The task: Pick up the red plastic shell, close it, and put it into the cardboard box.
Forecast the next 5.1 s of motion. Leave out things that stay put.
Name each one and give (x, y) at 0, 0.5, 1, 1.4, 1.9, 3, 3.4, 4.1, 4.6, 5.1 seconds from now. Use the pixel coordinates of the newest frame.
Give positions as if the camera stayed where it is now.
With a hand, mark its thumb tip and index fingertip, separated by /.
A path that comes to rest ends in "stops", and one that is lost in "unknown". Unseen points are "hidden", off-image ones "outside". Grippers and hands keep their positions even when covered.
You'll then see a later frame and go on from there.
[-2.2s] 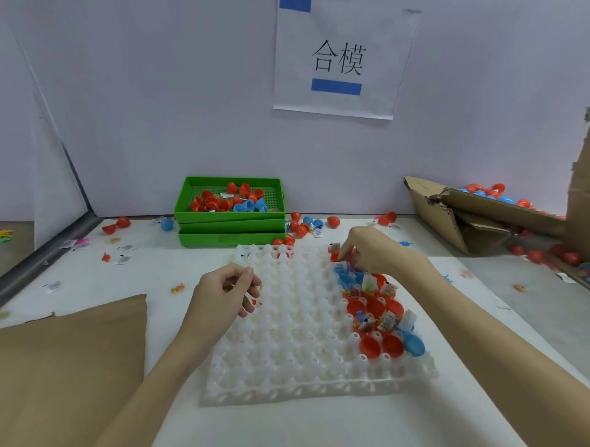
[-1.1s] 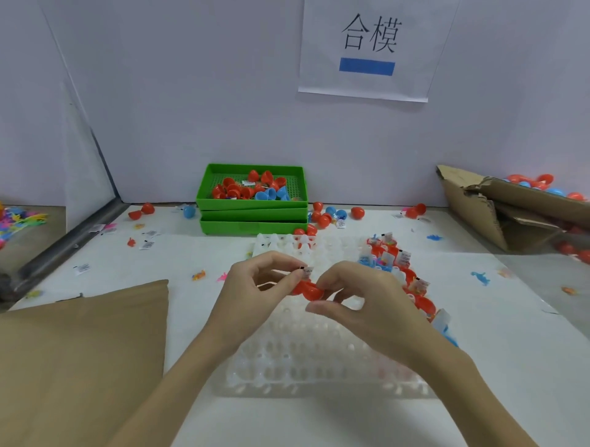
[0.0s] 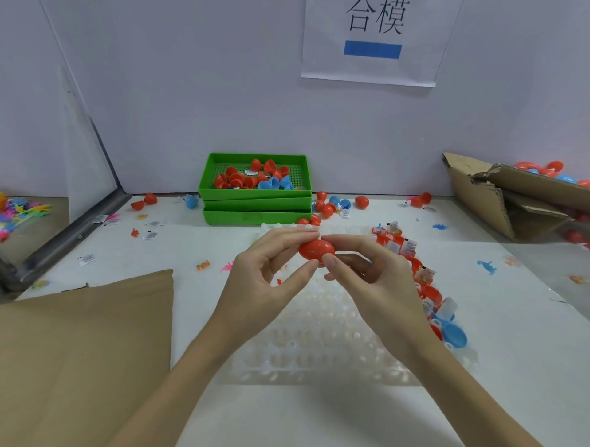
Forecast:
red plastic egg shell: (316, 249) (314, 249) (308, 256) (314, 258) (315, 261) (320, 256) (320, 253) (327, 260) (316, 264) (318, 260)
left hand: (312, 262)/(314, 232) (320, 262)/(312, 230) (314, 268)/(315, 230) (325, 271)/(324, 240) (323, 273)/(325, 247) (328, 268)/(336, 238) (319, 268)/(322, 227) (326, 271)/(328, 232) (334, 273)/(333, 243) (330, 261)/(333, 242)
right hand: (326, 259)/(325, 235) (328, 256)/(326, 235) (315, 263)/(313, 253) (320, 255)/(291, 257) (322, 260)/(295, 261) (325, 255)/(305, 257) (324, 261)/(313, 236) (333, 255)/(309, 243) (326, 263)/(294, 263) (328, 255)/(298, 259)

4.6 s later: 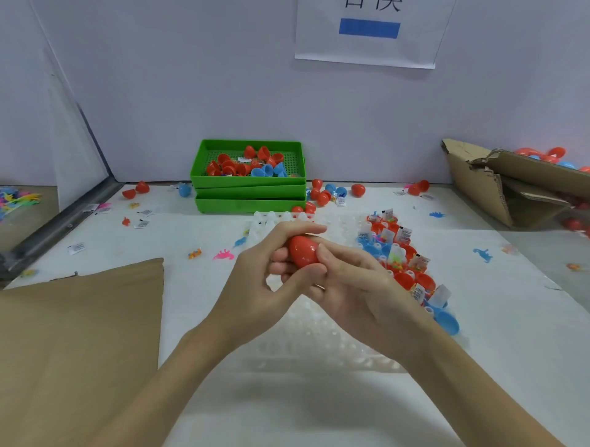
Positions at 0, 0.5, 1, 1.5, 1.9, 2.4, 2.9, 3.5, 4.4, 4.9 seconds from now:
red plastic egg shell: (303, 251) (306, 246) (318, 249) (310, 246) (311, 240) (310, 242) (307, 241) (315, 245) (313, 248) (305, 250)
left hand: (322, 260)/(322, 230) (316, 247)/(321, 229) (318, 249)/(315, 245) (296, 235)/(328, 246) (301, 235)/(322, 249) (294, 229)/(322, 244) (293, 227)/(322, 247) (302, 234)/(314, 242) (323, 253)/(331, 219) (317, 248)/(323, 230)
right hand: (314, 250)/(281, 250) (316, 241)/(285, 246) (302, 264)/(317, 236) (297, 266)/(305, 219) (313, 250)/(309, 212) (321, 245)/(312, 225) (303, 257)/(304, 231) (303, 261)/(310, 230) (307, 261)/(297, 244) (312, 244)/(278, 249)

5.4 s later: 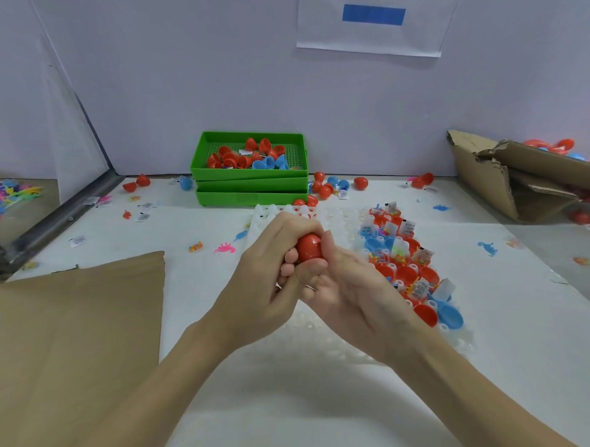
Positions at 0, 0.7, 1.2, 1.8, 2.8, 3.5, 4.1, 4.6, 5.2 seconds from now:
red plastic egg shell: (310, 247) (318, 244) (311, 241) (313, 232) (310, 239) (312, 241) (304, 244) (310, 240) (304, 244)
left hand: (321, 246)/(323, 232) (324, 263)/(320, 220) (318, 254)/(306, 216) (325, 258)/(312, 203) (315, 248)/(324, 226) (315, 240)/(325, 218) (308, 254)/(296, 225) (314, 254)/(307, 222) (308, 251)/(308, 206)
right hand: (316, 233)/(284, 246) (325, 236)/(293, 237) (315, 235)/(278, 240) (321, 229)/(293, 228) (318, 241)/(292, 224) (320, 239)/(292, 230) (320, 235)/(310, 233) (327, 234)/(317, 236) (318, 234)/(305, 240)

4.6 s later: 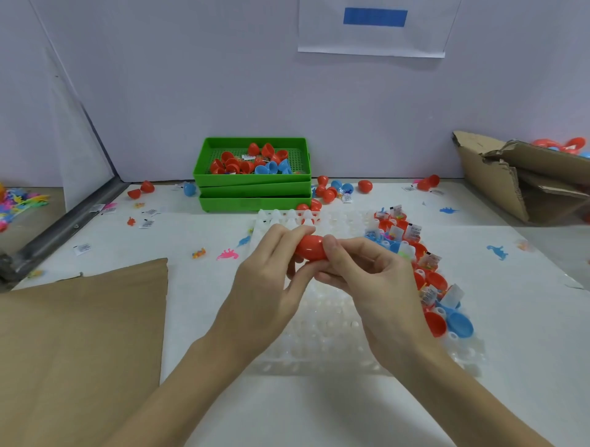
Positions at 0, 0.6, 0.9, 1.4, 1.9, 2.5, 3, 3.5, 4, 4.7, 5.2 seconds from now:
red plastic egg shell: (313, 247) (306, 251) (308, 244) (317, 243) (321, 237) (317, 240) (326, 238) (322, 241) (328, 234) (319, 248) (303, 242)
left hand: (317, 261)/(309, 228) (311, 258)/(310, 212) (321, 265)/(316, 217) (324, 258)/(320, 221) (329, 253)/(314, 207) (318, 254)/(302, 218) (306, 229)/(320, 231) (307, 234)/(316, 241) (314, 237)/(312, 242) (324, 258)/(327, 234) (323, 255)/(308, 237)
right hand: (330, 241)/(320, 242) (321, 241)/(308, 247) (317, 243)/(288, 239) (334, 235)/(287, 245) (332, 227)/(286, 240) (327, 230)/(281, 243) (306, 255)/(332, 224) (313, 253)/(311, 212) (323, 243)/(318, 209) (336, 224)/(299, 266) (348, 220)/(287, 257)

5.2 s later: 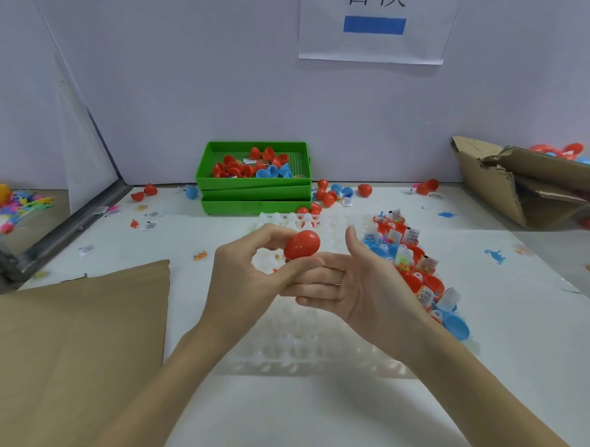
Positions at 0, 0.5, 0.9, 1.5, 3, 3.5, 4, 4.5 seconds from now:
red plastic egg shell: (301, 245) (290, 239) (260, 133) (256, 162) stops
red plastic egg shell: (383, 225) (383, 225) (383, 225) (383, 225) (341, 260) (335, 242) (332, 236) (336, 235)
left hand: (321, 258)/(307, 240) (303, 239)/(292, 244) (276, 146)/(273, 149) (304, 239)/(315, 245) (331, 254)/(330, 239) (329, 246)/(332, 232) (326, 236)/(321, 221) (326, 239)/(332, 225)
right hand: (346, 224)/(286, 260) (340, 236)/(317, 243) (363, 228)/(338, 236) (378, 243)/(375, 243) (347, 251)/(345, 244) (348, 234)/(347, 219) (342, 233)/(340, 221) (345, 232)/(342, 218)

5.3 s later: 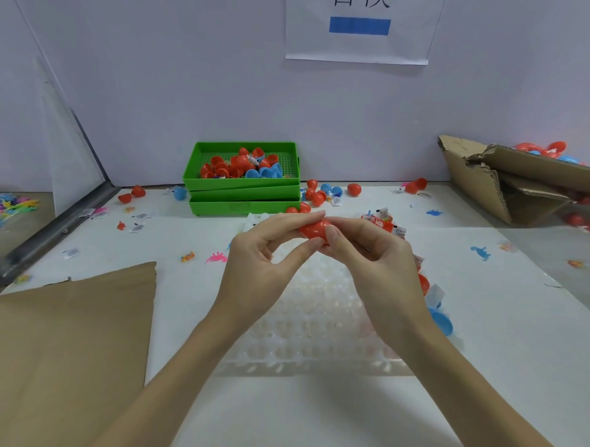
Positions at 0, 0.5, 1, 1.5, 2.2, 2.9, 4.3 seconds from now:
red plastic egg shell: (316, 229) (308, 236) (307, 239) (316, 235) (310, 236) (314, 237) (311, 230)
left hand: (315, 243)/(316, 211) (322, 250)/(319, 216) (314, 252)/(313, 223) (321, 250)/(318, 213) (308, 250)/(312, 214) (315, 251)/(313, 206) (326, 239)/(324, 204)
right hand: (328, 227)/(326, 214) (323, 232)/(302, 236) (315, 236)/(290, 241) (322, 235)/(294, 237) (318, 236)/(287, 234) (310, 245)/(300, 231) (320, 240)/(291, 229)

